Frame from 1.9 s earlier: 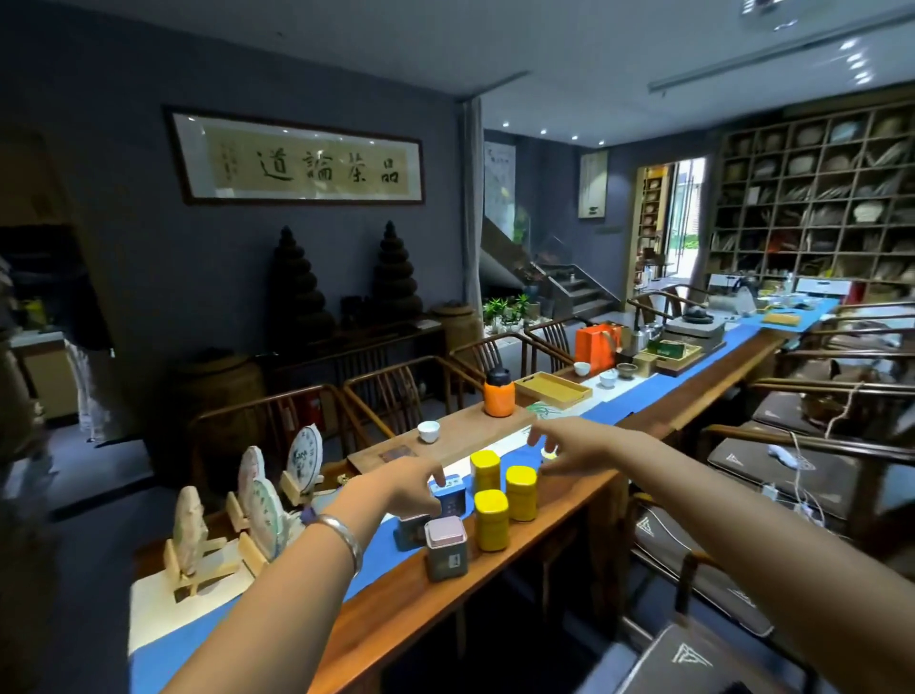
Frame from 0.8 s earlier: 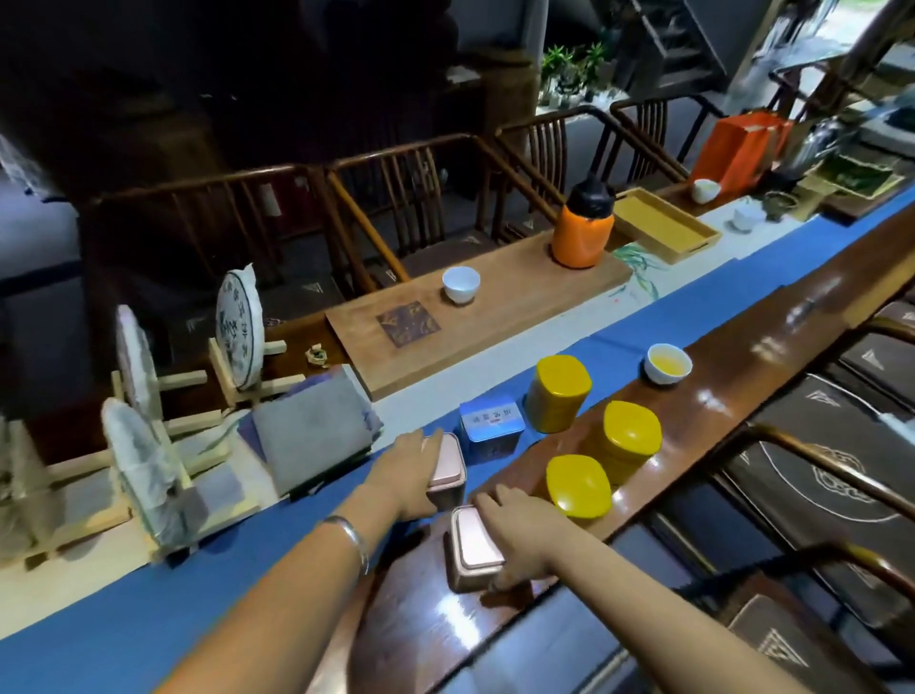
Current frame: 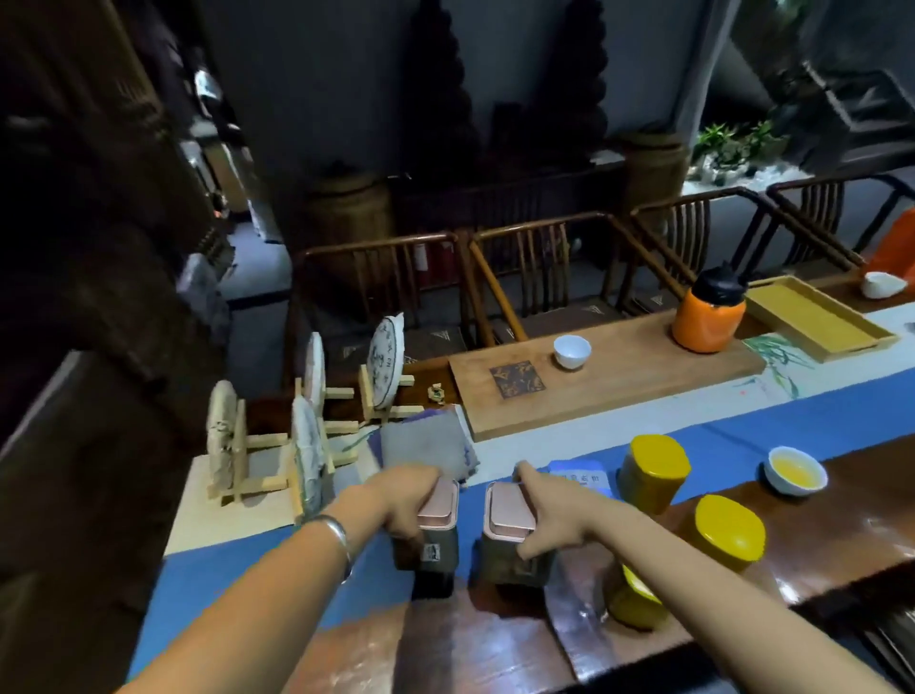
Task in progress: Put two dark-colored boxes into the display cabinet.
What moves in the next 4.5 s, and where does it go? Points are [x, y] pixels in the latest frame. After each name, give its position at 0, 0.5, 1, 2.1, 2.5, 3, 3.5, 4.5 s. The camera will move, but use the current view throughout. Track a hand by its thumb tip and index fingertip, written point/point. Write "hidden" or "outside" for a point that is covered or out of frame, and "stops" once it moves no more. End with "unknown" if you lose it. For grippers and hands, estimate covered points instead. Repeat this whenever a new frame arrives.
dark green tea tin with pinkish lid: [432, 528] [87, 654] hidden hidden hidden hidden hidden hidden
dark green tea tin with pinkish lid: [513, 534] [215, 575] hidden hidden hidden hidden hidden hidden
left hand: [425, 539]/[434, 488] outside/[54, 600] unknown
right hand: [518, 552]/[521, 490] [204, 602]/[192, 506] unknown

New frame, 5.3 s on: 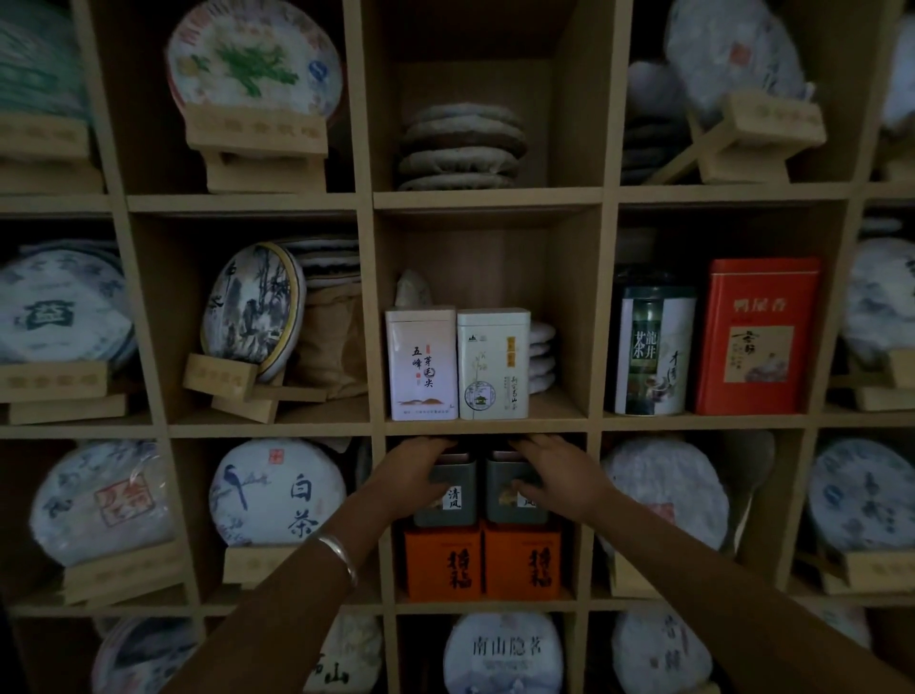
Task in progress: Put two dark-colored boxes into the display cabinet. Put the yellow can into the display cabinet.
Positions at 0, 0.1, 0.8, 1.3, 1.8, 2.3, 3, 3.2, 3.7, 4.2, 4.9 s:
left hand: [452, 479]/[462, 441] [450, 480]/[462, 440] [446, 486]/[458, 434] [443, 488]/[453, 443] [440, 490]/[453, 434] [438, 495]/[448, 438] [440, 504]/[449, 478] [467, 518]/[477, 497] [845, 644]/[857, 625] unknown
right hand: [513, 482]/[507, 437] [514, 483]/[508, 437] [519, 488]/[507, 433] [526, 485]/[507, 436] [526, 491]/[512, 427] [534, 485]/[516, 436] [544, 497]/[527, 443] [559, 497]/[540, 450] outside unknown

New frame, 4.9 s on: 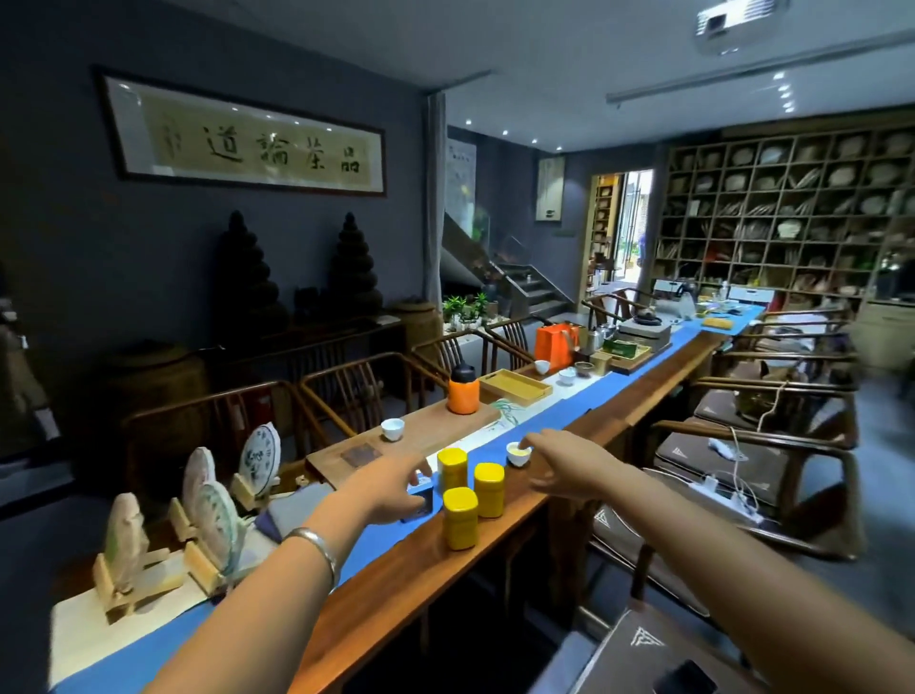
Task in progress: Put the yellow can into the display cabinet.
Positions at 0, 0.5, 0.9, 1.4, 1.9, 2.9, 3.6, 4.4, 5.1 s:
yellow tea can: [460, 518] [460, 518] [460, 518] [468, 510] [454, 518] outside hidden hidden hidden
yellow tea can: [489, 489] [489, 489] [489, 489] [484, 488] [478, 497] outside hidden hidden hidden
left hand: [424, 501]/[430, 475] [431, 465]/[434, 450] [461, 501]/[456, 477] [471, 523]/[468, 489] [457, 526]/[449, 501] outside unknown
right hand: [526, 477]/[520, 444] [490, 456]/[491, 433] [494, 469]/[493, 448] [490, 494]/[481, 459] [482, 499]/[474, 468] outside unknown

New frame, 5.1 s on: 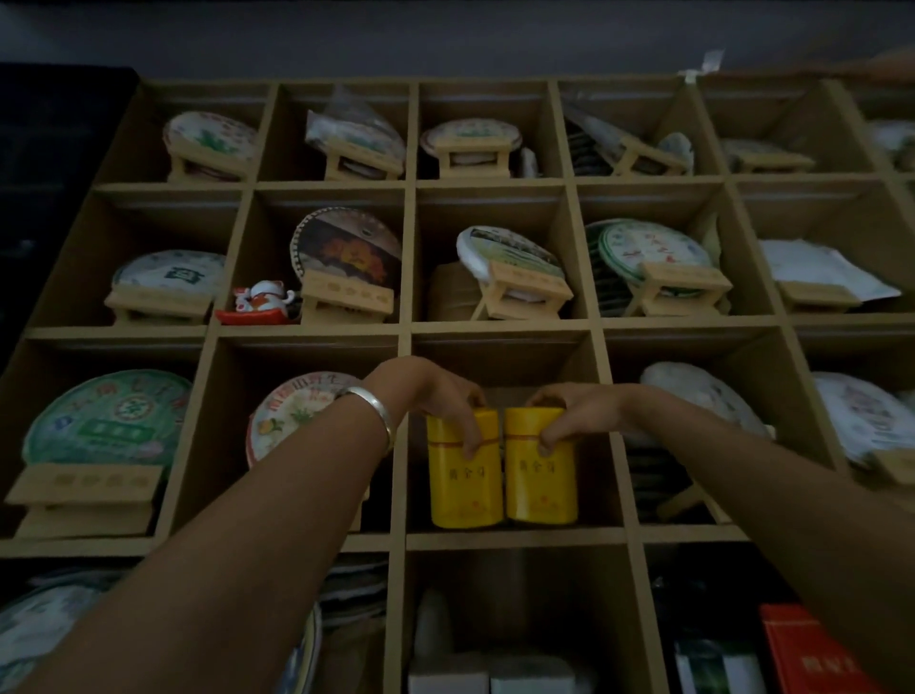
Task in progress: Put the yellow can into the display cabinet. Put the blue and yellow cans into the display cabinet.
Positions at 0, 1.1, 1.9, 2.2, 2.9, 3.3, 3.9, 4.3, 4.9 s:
yellow tea can: [465, 468] [452, 482] [444, 483] [444, 482] [451, 471] stops
yellow tea can: [539, 465] [517, 479] [507, 479] [508, 478] [512, 470] stops
left hand: [471, 457]/[484, 412] [471, 473]/[471, 415] [459, 475]/[464, 419] [459, 477]/[464, 419] [463, 439]/[463, 397] [502, 421]/[503, 410] outside unknown
right hand: [534, 450]/[524, 410] [515, 462]/[510, 405] [513, 483]/[503, 425] [515, 484]/[504, 427] [512, 464]/[512, 399] [561, 449]/[559, 408] unknown

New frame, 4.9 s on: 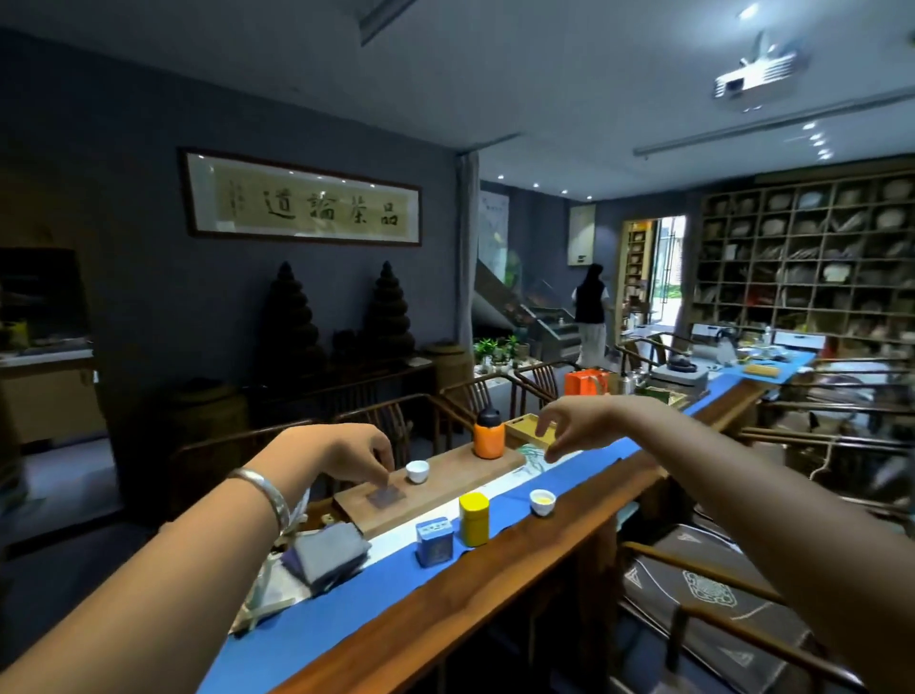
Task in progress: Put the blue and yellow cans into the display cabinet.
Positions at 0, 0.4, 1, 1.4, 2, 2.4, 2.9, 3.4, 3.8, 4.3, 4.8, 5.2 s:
yellow tea can: [473, 518] [473, 518] [473, 518] [468, 520] [440, 488] [325, 413] outside hidden hidden hidden hidden hidden
blue square tea tin: [435, 541] [435, 541] [435, 541] [442, 537] [396, 501] [274, 440] outside hidden hidden hidden hidden hidden
left hand: [389, 486]/[392, 475] [426, 465]/[429, 456] [421, 525]/[419, 501] [436, 551]/[435, 522] [396, 507]/[394, 491] [272, 441]/[266, 423] outside unknown
right hand: [543, 457]/[536, 439] [515, 442]/[515, 428] [474, 508]/[475, 482] [472, 520]/[460, 496] [435, 483]/[425, 465] [323, 406]/[302, 386] outside unknown

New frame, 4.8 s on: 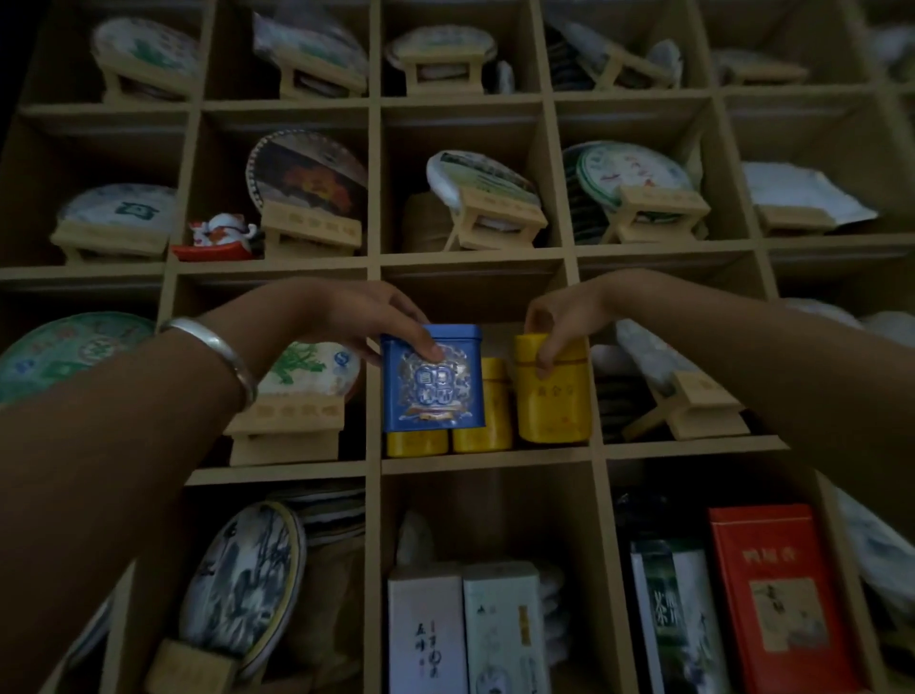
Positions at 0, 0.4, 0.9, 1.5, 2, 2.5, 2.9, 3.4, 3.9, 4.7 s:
blue square tea tin: [433, 378] [451, 373] [453, 397] [459, 394] [468, 351] [476, 303] [471, 297] [472, 320] stops
left hand: [437, 355]/[438, 344] [455, 353]/[453, 343] [460, 378]/[457, 363] [466, 375]/[462, 357] [472, 334]/[465, 314] [475, 288]/[443, 279] [465, 309]/[451, 304] [461, 331]/[450, 334] stops
right hand: [532, 376]/[525, 337] [531, 392]/[524, 348] [528, 385]/[529, 363] [527, 386]/[519, 355] [509, 300]/[496, 308] [495, 315]/[490, 305] [484, 305]/[493, 294] [481, 325]/[491, 319] [485, 333]/[492, 332] [475, 329]/[484, 330]

